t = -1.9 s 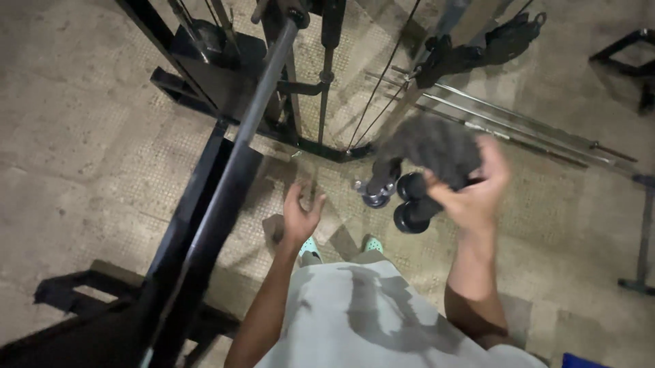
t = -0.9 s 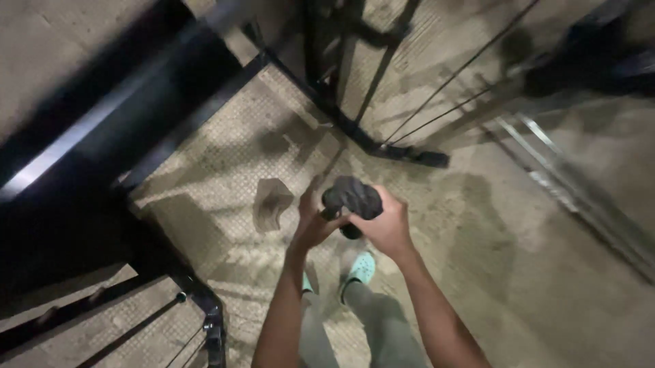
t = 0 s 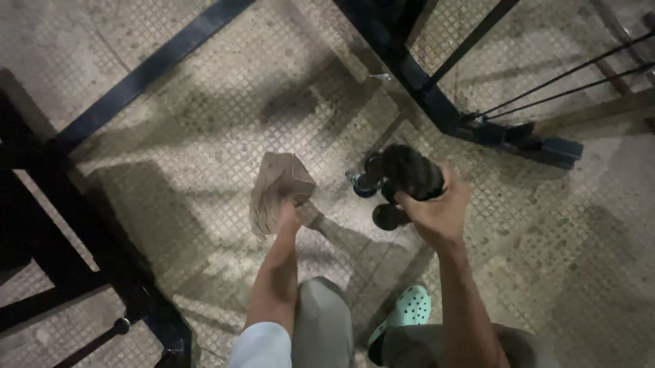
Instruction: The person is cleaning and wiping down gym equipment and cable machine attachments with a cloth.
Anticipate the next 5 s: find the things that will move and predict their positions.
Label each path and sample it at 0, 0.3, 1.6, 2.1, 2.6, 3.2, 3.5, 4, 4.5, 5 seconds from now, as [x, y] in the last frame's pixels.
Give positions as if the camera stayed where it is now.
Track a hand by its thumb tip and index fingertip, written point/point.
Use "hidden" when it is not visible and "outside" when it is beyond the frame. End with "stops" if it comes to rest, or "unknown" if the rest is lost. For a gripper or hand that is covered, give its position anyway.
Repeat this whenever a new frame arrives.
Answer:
black tricep rope with metal eyelet: [394, 169] [380, 171] hidden hidden hidden hidden outside outside outside outside
black tricep rope with ball ends: [414, 179] [401, 183] hidden hidden hidden hidden hidden hidden hidden hidden
brown cleaning cloth: [280, 189] [277, 186] hidden hidden outside outside outside outside outside outside
right hand: [397, 193]/[414, 174] [386, 201]/[402, 182] unknown

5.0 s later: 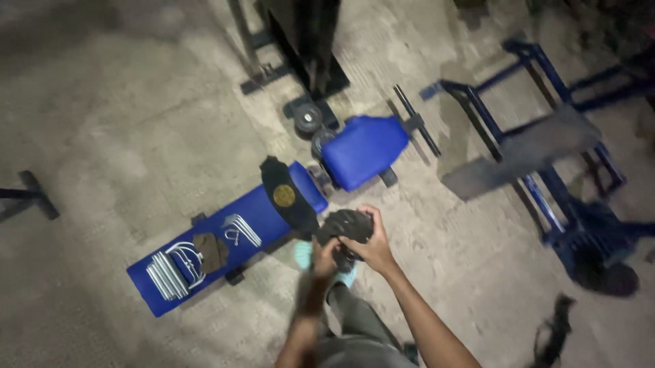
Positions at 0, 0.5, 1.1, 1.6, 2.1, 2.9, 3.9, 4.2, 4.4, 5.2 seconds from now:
black tricep rope with metal eyelet: [340, 225] [335, 177] [333, 144] [342, 144] [344, 142] [340, 149] [351, 134] [343, 136] [341, 141] [331, 142]
black tricep rope with ball ends: [355, 228] [351, 177] [346, 141] [355, 137] [359, 135] [356, 132] [368, 155] [368, 155] [384, 157] [375, 171]
left hand: [339, 236]/[344, 232] [336, 186]/[338, 190] [338, 148]/[339, 144] [351, 138]/[327, 131] [359, 139]/[330, 136] [335, 157]/[312, 157] [329, 193]/[325, 190] [332, 158]/[318, 152] [330, 163]/[325, 159] [327, 170]/[320, 174]
right hand: [342, 236]/[358, 207] [351, 187]/[353, 181] [356, 129]/[355, 138] [352, 135]/[360, 131] [360, 127]/[369, 119] [348, 149]/[355, 135] [359, 183]/[368, 178] [358, 180]/[364, 173] [364, 175]/[371, 169] [363, 172]/[374, 163]

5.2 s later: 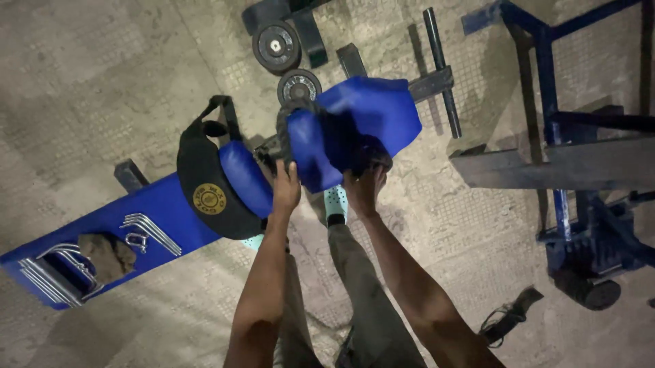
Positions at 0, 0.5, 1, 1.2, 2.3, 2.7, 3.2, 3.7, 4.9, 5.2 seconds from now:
black tricep rope with metal eyelet: [307, 118] [309, 125] [307, 111] [310, 108] [328, 101] [327, 96] [336, 95] [338, 108] stops
black tricep rope with ball ends: [368, 153] [372, 159] [371, 158] [375, 156] [376, 142] [374, 133] [388, 148] [438, 172] [366, 86] [366, 97]
left hand: [294, 164]/[286, 160] [299, 168]/[295, 168] [281, 138]/[277, 136] [281, 127]/[275, 125] [334, 127]/[320, 117] [339, 120]/[308, 105] [350, 152]/[344, 129] [427, 204]/[417, 162] [383, 133]/[371, 116] [365, 138]/[345, 125]
right hand: [347, 171]/[366, 158] [350, 173]/[362, 163] [352, 168]/[365, 161] [353, 170]/[365, 161] [362, 157]/[372, 142] [358, 149]/[366, 139] [379, 159]/[392, 148] [428, 191]/[440, 181] [406, 132]/[412, 148] [395, 134]/[396, 145]

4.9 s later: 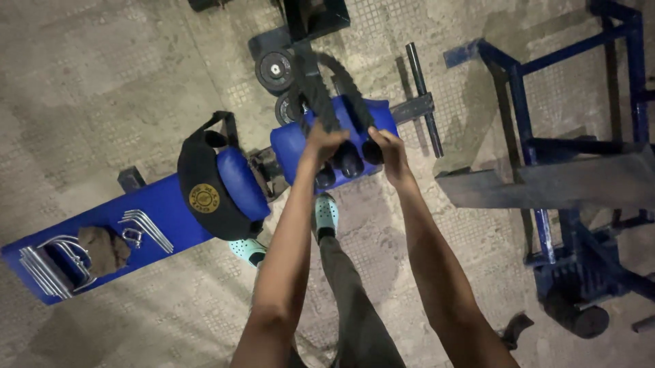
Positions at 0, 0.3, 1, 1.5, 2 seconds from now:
left hand: [351, 135]/[342, 121] [340, 143]/[323, 131] [340, 145]/[312, 130] [306, 147]/[284, 140] [170, 204]/[162, 202]
right hand: [370, 134]/[376, 148] [366, 139]/[368, 149] [357, 148]/[367, 131] [361, 133]/[375, 124] [200, 188]/[206, 171]

